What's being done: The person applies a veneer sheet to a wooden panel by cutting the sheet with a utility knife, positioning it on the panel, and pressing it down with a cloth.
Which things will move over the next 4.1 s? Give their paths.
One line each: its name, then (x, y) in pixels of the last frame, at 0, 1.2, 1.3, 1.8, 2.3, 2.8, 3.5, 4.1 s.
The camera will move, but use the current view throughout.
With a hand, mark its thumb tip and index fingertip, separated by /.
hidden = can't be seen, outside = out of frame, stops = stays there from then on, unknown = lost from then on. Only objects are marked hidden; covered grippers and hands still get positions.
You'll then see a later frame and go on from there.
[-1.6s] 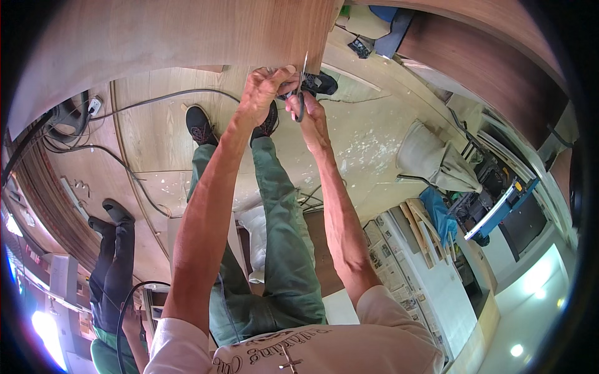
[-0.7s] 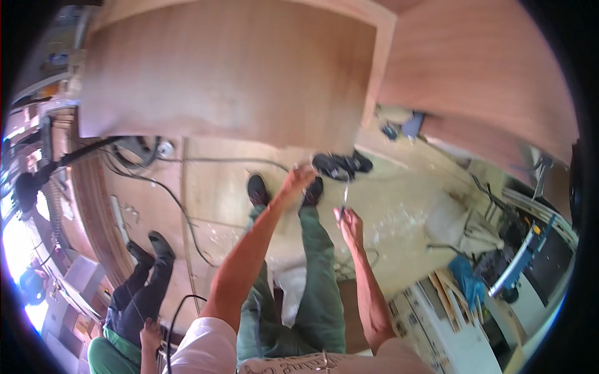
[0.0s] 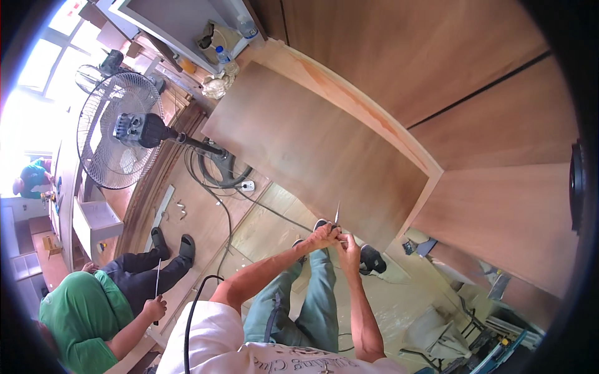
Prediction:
metal scissors with dark handles: (335, 223) (212, 32) (212, 33) hidden hidden hidden hidden hidden
left hand: (336, 242)/(338, 232) (212, 33)/(212, 33) (214, 34)/(212, 33) (234, 54)/(233, 56) (225, 55)/(225, 54) (218, 37)/(216, 34) (216, 38)/(215, 37) (245, 116)/(247, 110)
right hand: (336, 241)/(341, 240) outside outside outside outside outside outside outside

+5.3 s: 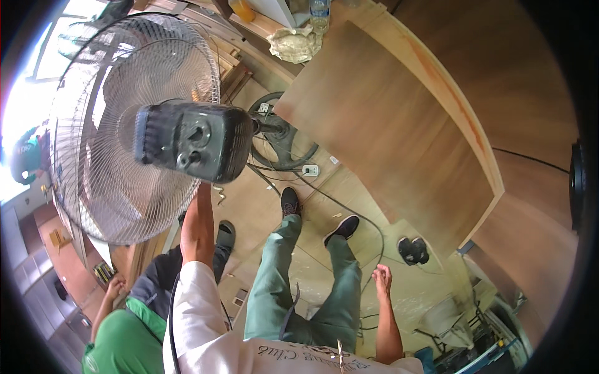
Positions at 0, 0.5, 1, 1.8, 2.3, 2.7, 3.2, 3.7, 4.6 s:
brown wood veneer sheet: (393, 136) (393, 136) (393, 136) (393, 136) (414, 162) (425, 168) (408, 147) (411, 158) (436, 168)
yellow utility knife: (196, 95) (189, 102) (181, 138) (394, 250) (433, 254) (461, 206) (464, 136) (464, 185) (454, 250)
left hand: (220, 154)/(220, 151) (218, 144)/(215, 139) (207, 155)/(212, 152) (398, 276)/(398, 268) (362, 183)/(352, 181) (362, 178)/(362, 177) (373, 187)/(371, 177) (382, 165)/(379, 157) (376, 139)/(375, 142)
right hand: (378, 271)/(378, 266) (364, 265)/(365, 263) (354, 256)/(356, 252) (404, 270)/(404, 267) (438, 264)/(443, 264) (462, 214)/(467, 210) (465, 146)/(468, 140) (483, 131)/(485, 130) (456, 249)/(457, 249)

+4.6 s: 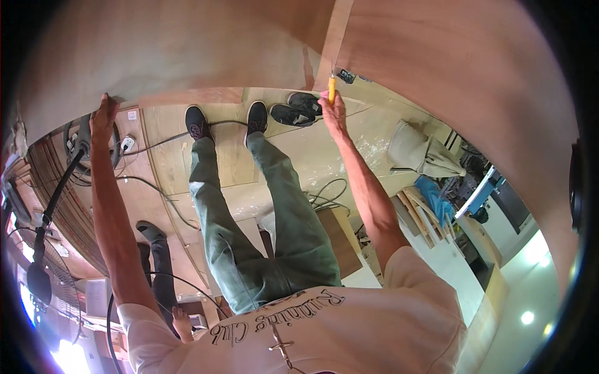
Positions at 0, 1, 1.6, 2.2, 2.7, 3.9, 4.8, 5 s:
brown wood veneer sheet: (173, 42) (166, 32) (165, 32) (200, 27) (177, 31) (168, 44) (158, 36) (143, 41)
yellow utility knife: (331, 87) (331, 42) (343, 56) (370, 63) (349, 54) (306, 104) (315, 108) (319, 109)
left hand: (101, 97)/(106, 97) (101, 103)/(103, 103) (91, 117)/(92, 118) (94, 126)/(97, 118) (106, 132)/(106, 129) (107, 146)/(109, 135) (86, 201)/(91, 173) (89, 224)/(88, 189)
right hand: (316, 91)/(320, 89) (319, 46)/(322, 43) (328, 57)/(331, 54) (335, 54)/(337, 52) (342, 57)/(344, 55) (297, 97)/(295, 100) (306, 100)/(308, 102) (310, 102)/(315, 102)

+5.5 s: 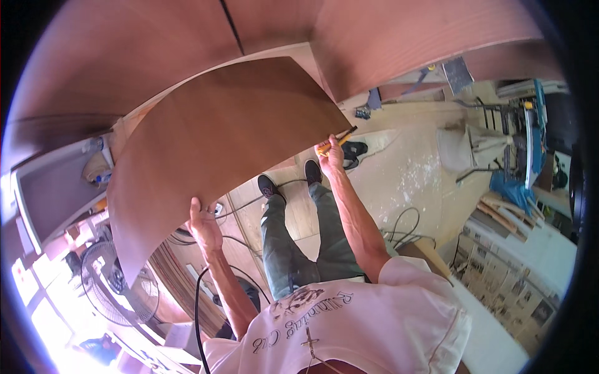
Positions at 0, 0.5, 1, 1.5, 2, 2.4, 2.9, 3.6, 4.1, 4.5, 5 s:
brown wood veneer sheet: (220, 140) (188, 176) (208, 259) (306, 290) (460, 292) (503, 243) (522, 235) (441, 260) (234, 266) (163, 202) (167, 159)
yellow utility knife: (335, 142) (346, 149) (390, 174) (457, 203) (535, 271) (549, 286) (538, 275) (524, 240) (308, 227) (141, 125) (118, 104)
left hand: (194, 201)/(190, 189) (225, 216)/(216, 199) (303, 270)/(287, 247) (346, 299)/(347, 283) (382, 292)/(389, 277) (418, 299)/(416, 278) (457, 260)/(450, 230) (350, 257)/(332, 227) (250, 244)/(250, 231) (206, 228)/(210, 218) (167, 210)/(173, 208)
right hand: (333, 134)/(333, 138) (348, 136)/(343, 140) (395, 159)/(388, 166) (445, 195)/(446, 188) (523, 267)/(529, 259) (542, 278)/(552, 268) (529, 270)/(541, 259) (503, 255)/(514, 227) (315, 257)/(332, 230) (150, 143)/(154, 120) (126, 115)/(127, 103)

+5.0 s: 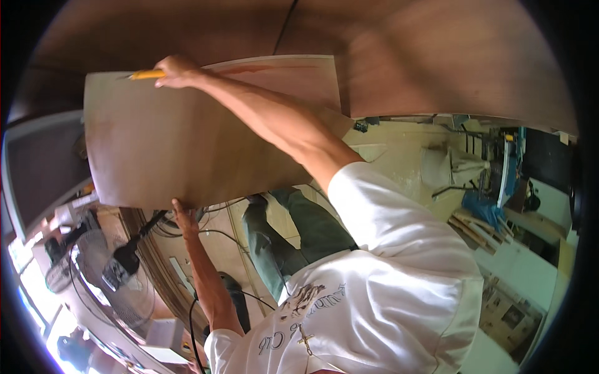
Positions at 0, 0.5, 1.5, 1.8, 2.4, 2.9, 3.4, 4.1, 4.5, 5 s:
brown wood veneer sheet: (197, 145) (193, 125) (207, 141) (213, 145) (213, 162) (213, 162) (213, 162) (213, 162) (213, 162) hidden
yellow utility knife: (147, 75) (170, 73) (212, 109) (234, 114) (264, 157) (255, 213) (248, 196) (262, 201) (230, 241) (261, 309)
left hand: (174, 200)/(176, 198) (179, 175)/(185, 176) (203, 186)/(208, 189) (197, 188)/(202, 189) (259, 276)/(256, 274) (274, 308)/(281, 307) (321, 334)/(323, 326) (379, 292)/(372, 283) (381, 284)/(376, 273) (362, 315)/(360, 307)
right hand: (156, 88)/(156, 76) (170, 82)/(172, 77) (217, 111)/(215, 105) (232, 121)/(233, 111) (263, 163)/(264, 155) (256, 218)/(257, 213) (256, 205)/(253, 200) (274, 204)/(272, 202) (240, 243)/(237, 240) (268, 304)/(266, 301)

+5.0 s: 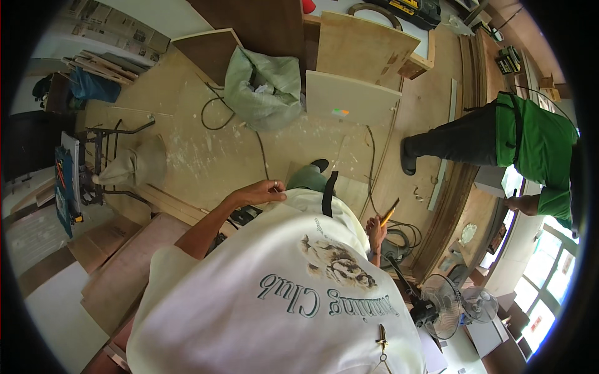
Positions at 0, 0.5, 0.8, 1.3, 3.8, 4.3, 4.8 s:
yellow utility knife: (387, 214) (376, 245) (374, 254) (389, 217) hidden (486, 218) (390, 218)
left hand: (286, 197)/(283, 197) (289, 231)/(287, 222) (291, 240)/(289, 234) (280, 218)/(277, 218) unknown
right hand: (377, 216)/(376, 216) (369, 266)/(367, 259) (364, 272)/(363, 267) (382, 225)/(376, 229) unknown

